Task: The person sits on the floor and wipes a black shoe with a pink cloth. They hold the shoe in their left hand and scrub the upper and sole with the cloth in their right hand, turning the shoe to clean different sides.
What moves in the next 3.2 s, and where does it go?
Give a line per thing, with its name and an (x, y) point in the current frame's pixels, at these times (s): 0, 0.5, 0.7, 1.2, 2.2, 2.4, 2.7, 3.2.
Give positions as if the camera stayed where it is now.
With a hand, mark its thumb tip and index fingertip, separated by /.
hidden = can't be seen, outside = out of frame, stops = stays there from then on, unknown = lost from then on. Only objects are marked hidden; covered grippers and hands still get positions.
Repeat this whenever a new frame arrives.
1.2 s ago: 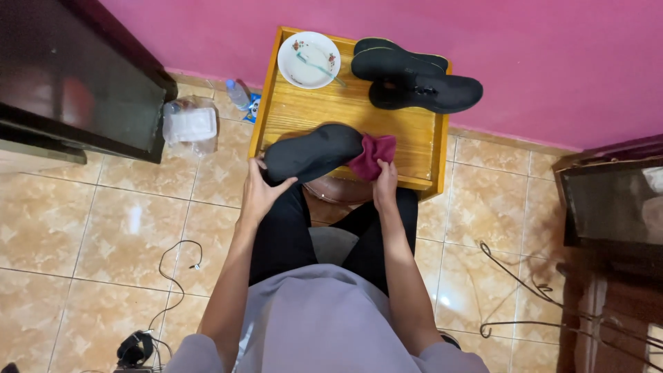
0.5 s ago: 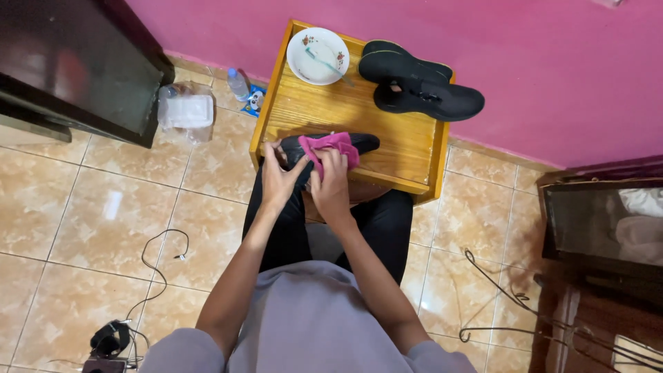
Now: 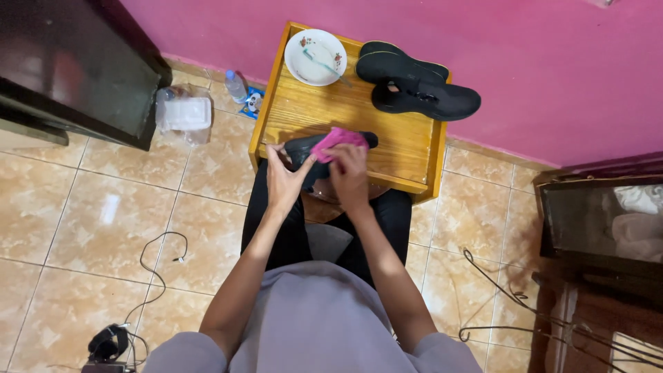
black shoe: (314, 152) (314, 149) (312, 155) (314, 152) (324, 140) (337, 134) (350, 135) (350, 141)
pink cloth: (339, 144) (330, 142) (353, 134) (364, 128) (355, 143) (361, 154) (373, 134) (411, 152)
left hand: (313, 158)/(285, 148) (308, 155)/(280, 150) (301, 158)/(276, 156) (295, 156)/(272, 156) (337, 140)/(302, 114) (352, 143)/(325, 104) (362, 151)/(364, 107) (356, 158)/(368, 115)
right hand: (336, 162)/(323, 154) (323, 159)/(310, 150) (349, 153)/(338, 144) (357, 147)/(347, 136) (354, 150)/(351, 141) (362, 148)/(358, 143) (371, 146)/(364, 123) (431, 155)/(432, 139)

